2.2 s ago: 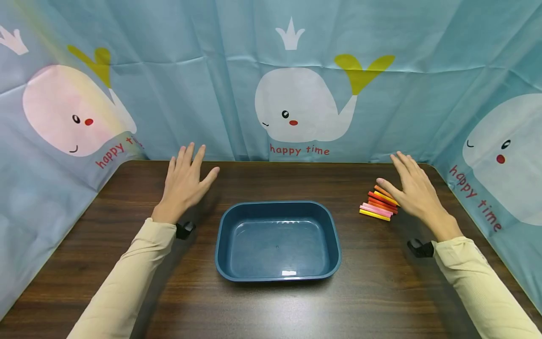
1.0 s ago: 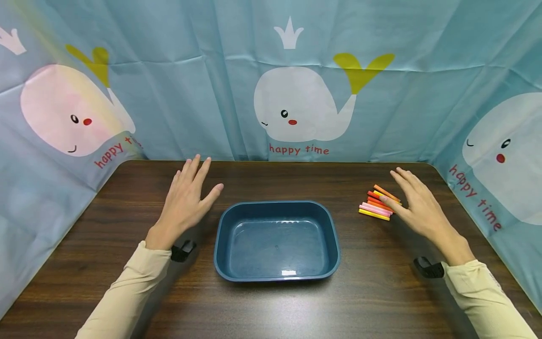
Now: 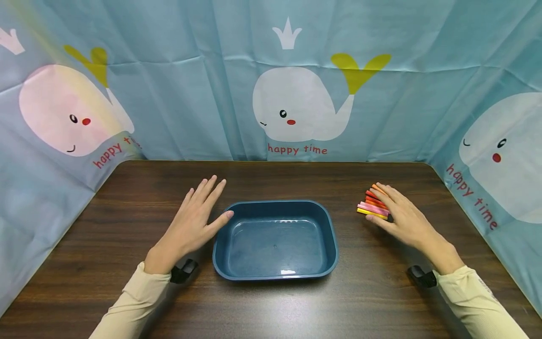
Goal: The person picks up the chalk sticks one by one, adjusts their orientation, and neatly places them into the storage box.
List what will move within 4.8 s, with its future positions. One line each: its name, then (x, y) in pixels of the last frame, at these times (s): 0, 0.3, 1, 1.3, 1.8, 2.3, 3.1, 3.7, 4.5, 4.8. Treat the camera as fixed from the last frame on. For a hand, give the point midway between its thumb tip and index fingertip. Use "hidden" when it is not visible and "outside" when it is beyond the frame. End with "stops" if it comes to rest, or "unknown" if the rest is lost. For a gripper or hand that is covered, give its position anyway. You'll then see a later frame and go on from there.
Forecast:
yellow chalk stick: (372, 214) (372, 214) (372, 214) (372, 214) (372, 217) (372, 216) (372, 219) (366, 211) (351, 209) (345, 207)
right hand: (365, 205) (364, 208) (364, 215) (363, 217) (363, 219) (364, 218) (364, 221) (361, 212) (345, 205) (340, 203)

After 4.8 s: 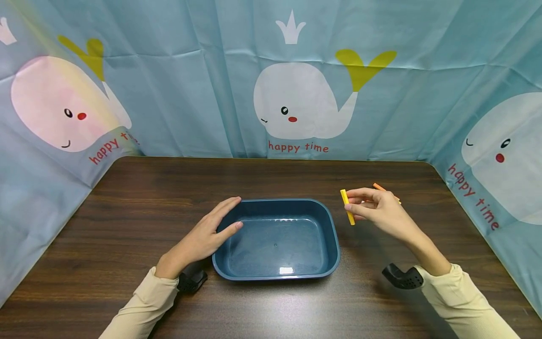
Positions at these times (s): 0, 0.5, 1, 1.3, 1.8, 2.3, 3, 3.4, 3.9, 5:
yellow chalk stick: (348, 207) (332, 208) (315, 210) (306, 211) (288, 215) (275, 221) (259, 222) (253, 227) (247, 232) (236, 240)
right hand: (342, 202) (325, 203) (307, 205) (298, 207) (278, 211) (264, 218) (249, 217) (244, 222) (238, 229) (237, 233)

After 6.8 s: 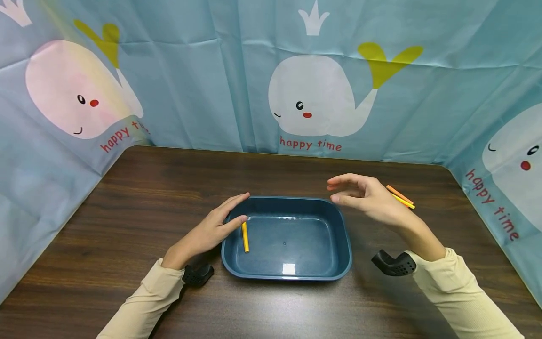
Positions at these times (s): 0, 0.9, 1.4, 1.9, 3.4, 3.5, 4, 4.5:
yellow chalk stick: (401, 201) (401, 201) (401, 201) (401, 201) (398, 198) (398, 198) (397, 192) (390, 191)
right hand: (326, 193) (366, 192) (379, 192) (389, 192) (393, 197) (393, 197) (390, 190) (383, 189)

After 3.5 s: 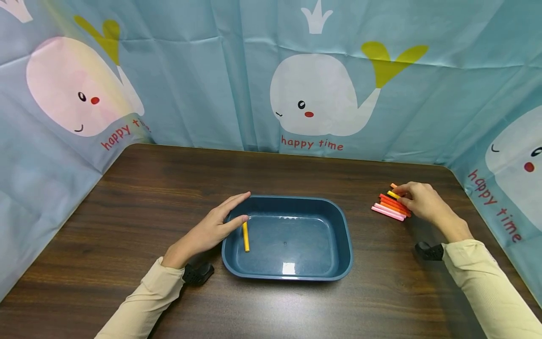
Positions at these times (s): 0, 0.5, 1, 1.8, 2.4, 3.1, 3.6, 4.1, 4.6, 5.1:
yellow chalk stick: (401, 199) (399, 192) (392, 192) (378, 191) (361, 193) (342, 192) (324, 194) (305, 198) (287, 206) (274, 213)
right hand: (395, 197) (392, 190) (385, 189) (369, 188) (353, 188) (334, 187) (316, 188) (295, 192) (276, 200) (263, 209)

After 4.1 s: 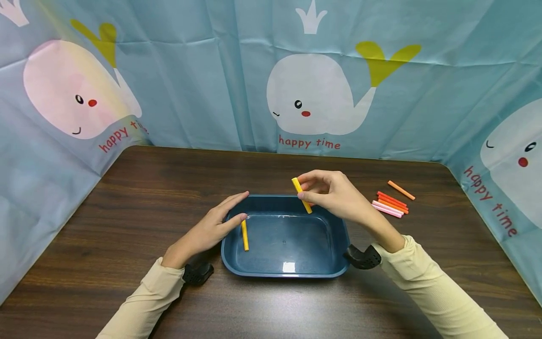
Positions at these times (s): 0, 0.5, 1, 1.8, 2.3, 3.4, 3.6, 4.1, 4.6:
yellow chalk stick: (302, 196) (284, 204) (272, 212) (262, 228) (258, 231) (248, 237) stops
right hand: (293, 190) (274, 199) (261, 208) (252, 224) (247, 228) (246, 230) (252, 223) (272, 211) (283, 204)

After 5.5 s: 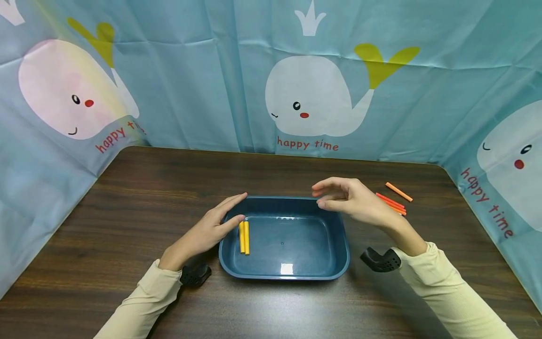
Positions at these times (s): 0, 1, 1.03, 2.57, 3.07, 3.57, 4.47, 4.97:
right hand: (310, 198) (345, 193) (346, 193) (387, 188) (389, 188) (393, 190) (389, 189) (381, 188)

